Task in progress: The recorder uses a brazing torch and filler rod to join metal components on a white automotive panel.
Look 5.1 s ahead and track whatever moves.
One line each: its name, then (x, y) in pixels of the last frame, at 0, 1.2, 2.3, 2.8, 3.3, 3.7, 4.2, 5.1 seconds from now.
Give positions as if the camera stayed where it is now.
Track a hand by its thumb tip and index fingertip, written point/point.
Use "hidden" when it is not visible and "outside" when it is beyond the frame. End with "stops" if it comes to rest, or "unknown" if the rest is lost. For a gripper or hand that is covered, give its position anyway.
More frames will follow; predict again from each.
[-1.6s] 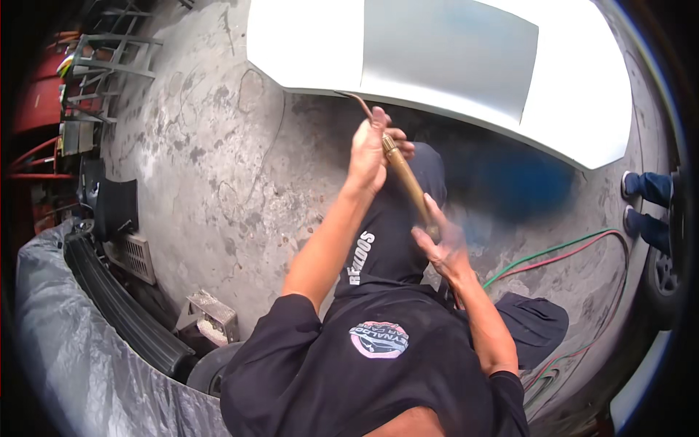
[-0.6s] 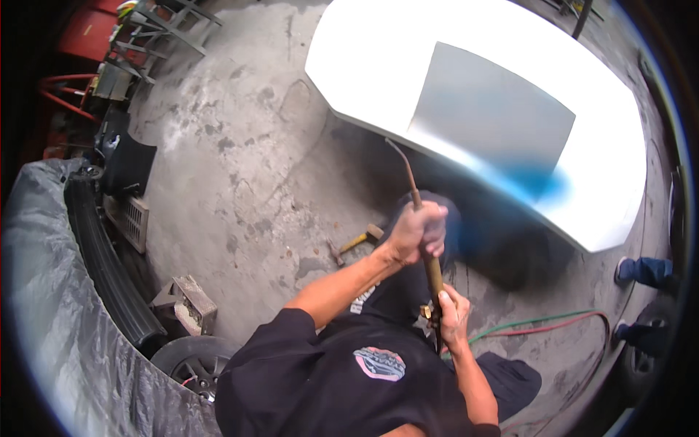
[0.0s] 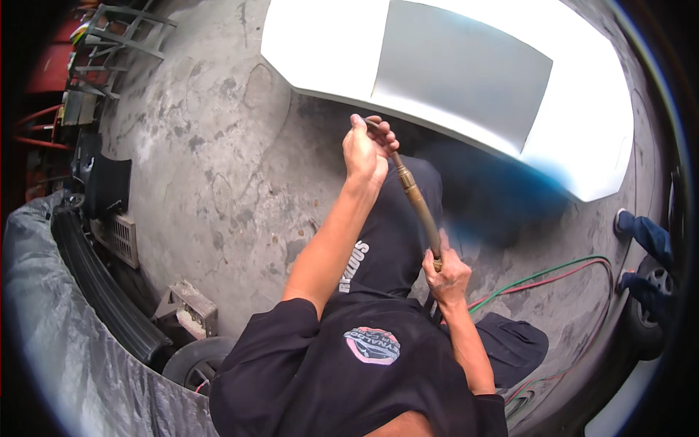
brass brazing torch: (412, 191) (405, 203) (529, 161) (421, 190) (403, 196) (418, 185) (394, 205) (347, 188)
blue lighter: hidden hidden hidden hidden (359, 230) hidden hidden (273, 151)
left hand: (351, 116)/(375, 119) (354, 121)/(372, 128) (389, 218)/(390, 210) (386, 188)/(385, 183) (361, 215)/(363, 207) (390, 256)/(386, 256) (417, 264)/(414, 264) (263, 144)/(276, 136)
right hand: (431, 252)/(442, 231) (430, 254)/(418, 255) (500, 263)/(532, 213) (433, 280)/(442, 232) (428, 269)/(426, 224) (439, 265)/(439, 213) (426, 276)/(421, 225) (384, 276)/(384, 216)

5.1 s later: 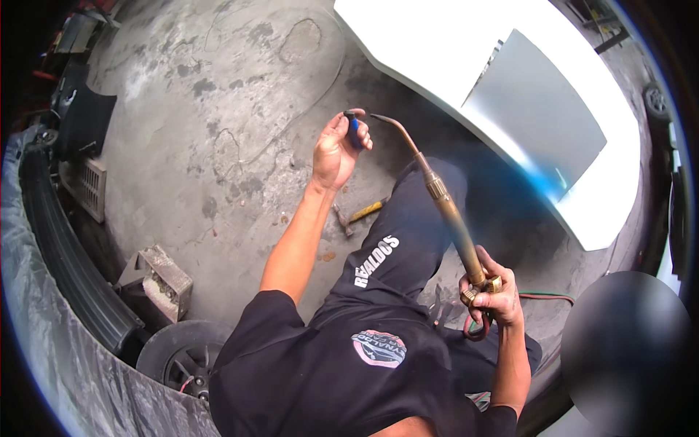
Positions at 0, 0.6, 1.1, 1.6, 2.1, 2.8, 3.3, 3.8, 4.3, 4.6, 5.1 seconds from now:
blue lighter: (354, 131) (357, 121) (372, 134) (368, 138) (364, 131) (373, 137) (370, 138) (373, 135) (377, 136) stops
left hand: (344, 118)/(361, 113) (339, 103)/(371, 119) (358, 118)/(383, 137) (354, 121)/(378, 138) (356, 117)/(374, 132) (361, 119)/(383, 130) (358, 120)/(380, 125) (362, 117)/(381, 125) (366, 119)/(383, 127) stops
right hand: (474, 303)/(477, 244) (473, 298)/(474, 237) (478, 297)/(479, 241) (472, 293)/(471, 240) (469, 292)/(467, 241) (470, 287)/(464, 245) (471, 285)/(459, 245) (461, 283)/(463, 238) (458, 285)/(464, 239) (463, 276)/(463, 240) (460, 289)/(467, 239)

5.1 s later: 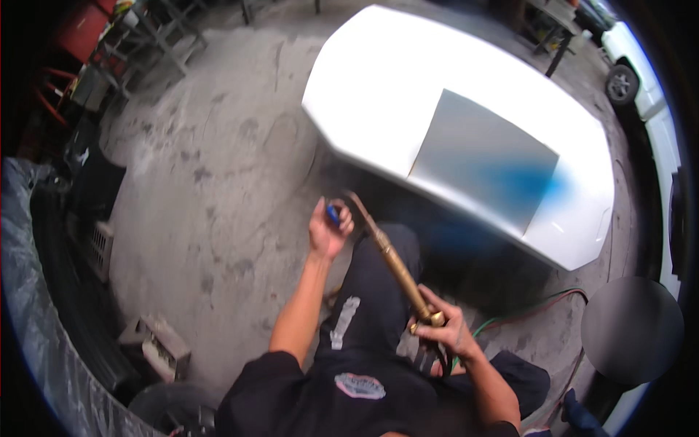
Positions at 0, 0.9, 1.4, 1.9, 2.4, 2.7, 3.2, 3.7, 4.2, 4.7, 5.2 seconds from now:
brass brazing torch: (391, 257) (387, 260) (384, 259) (386, 260) (391, 255) (386, 260) (385, 259) (393, 258) (404, 259) (401, 269) (399, 260)
blue lighter: (333, 214) (323, 209) (320, 207) (325, 208) (331, 203) (326, 207) (325, 207) (323, 201) (318, 222) (308, 203) (323, 202)
left hand: (320, 197)/(339, 205) (310, 199)/(330, 209) (327, 198)/(335, 197) (329, 197)/(338, 197) (322, 199)/(333, 196) (311, 196)/(337, 204) (312, 198)/(333, 207) (328, 201)/(337, 207) (335, 218)/(321, 214) (315, 206)/(321, 210) (329, 205)/(332, 209)
right hand: (418, 332)/(421, 287) (421, 334)/(419, 290) (416, 337)/(417, 289) (416, 334)/(416, 288) (419, 334)/(419, 286) (422, 337)/(420, 289) (423, 337)/(419, 289) (428, 336)/(423, 287) (443, 344)/(436, 291) (448, 353)/(441, 300) (442, 346)/(437, 294)

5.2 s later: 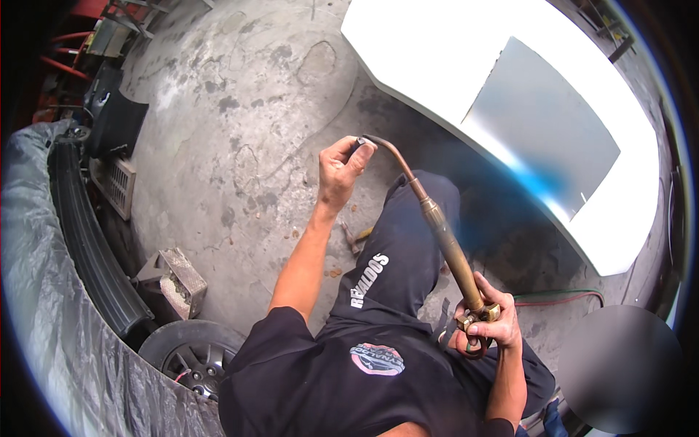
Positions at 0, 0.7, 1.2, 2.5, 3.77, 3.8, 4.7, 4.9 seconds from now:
blue lighter: (359, 143) (360, 156) (363, 154) (358, 160) (363, 160) stops
left hand: (366, 148)/(370, 153) (339, 132)/(372, 140) (343, 136)/(377, 156) (340, 146)/(370, 160) (344, 144)/(373, 163) stops
right hand: (466, 331)/(475, 272) (464, 329)/(466, 268) (461, 325)/(461, 265) (460, 315)/(456, 261) (477, 300)/(458, 258) stops

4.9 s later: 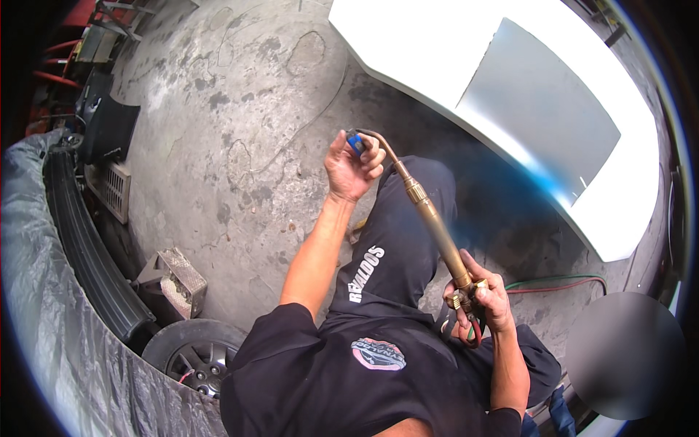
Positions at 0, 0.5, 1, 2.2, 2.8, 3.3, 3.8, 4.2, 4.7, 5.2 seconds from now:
brass brazing torch: (426, 210) (426, 210) (424, 210) (421, 210) (421, 210) (421, 210) (420, 211) (422, 211) (415, 212) (412, 215)
left hand: (338, 131)/(366, 146) (335, 131)/(366, 144) (334, 130)/(365, 142) (338, 131)/(368, 145) (336, 132)/(367, 145) (337, 132)/(368, 143) (337, 135)/(365, 145) (336, 134)/(364, 143) (337, 132)/(363, 142) (342, 115)/(364, 125)
right hand: (481, 290)/(460, 250) (465, 304)/(460, 249) (466, 300)/(456, 251) (465, 297)/(453, 258) (469, 299)/(453, 258) (475, 298)/(454, 257) (475, 295)/(455, 256) (454, 305)/(453, 256) (449, 302)/(447, 259) (443, 309)/(442, 261)

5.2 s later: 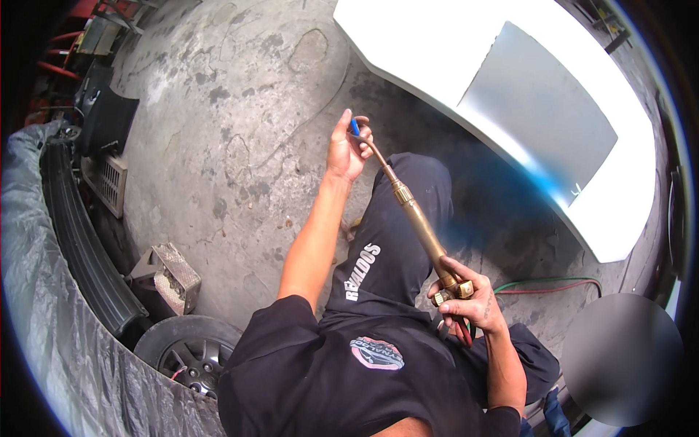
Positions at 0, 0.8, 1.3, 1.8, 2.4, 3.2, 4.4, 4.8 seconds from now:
brass brazing torch: (412, 211) (417, 208) (421, 204) (424, 201) (422, 201) (398, 185) (377, 168) (380, 174)
blue lighter: (354, 129) (355, 132) (360, 137) (362, 146) (370, 155) (347, 192) (347, 192) hidden
thin bent filler rod: (310, 118) (310, 118) (310, 118) (310, 118) (310, 118) (310, 118) (332, 138) (322, 83)
left hand: (344, 111)/(366, 121) (342, 114)/(365, 125) (344, 123)/(369, 138) (347, 131)/(375, 143) (355, 143)/(381, 152) (341, 152)/(332, 143) (330, 184)/(327, 175) (342, 171)/(342, 169)

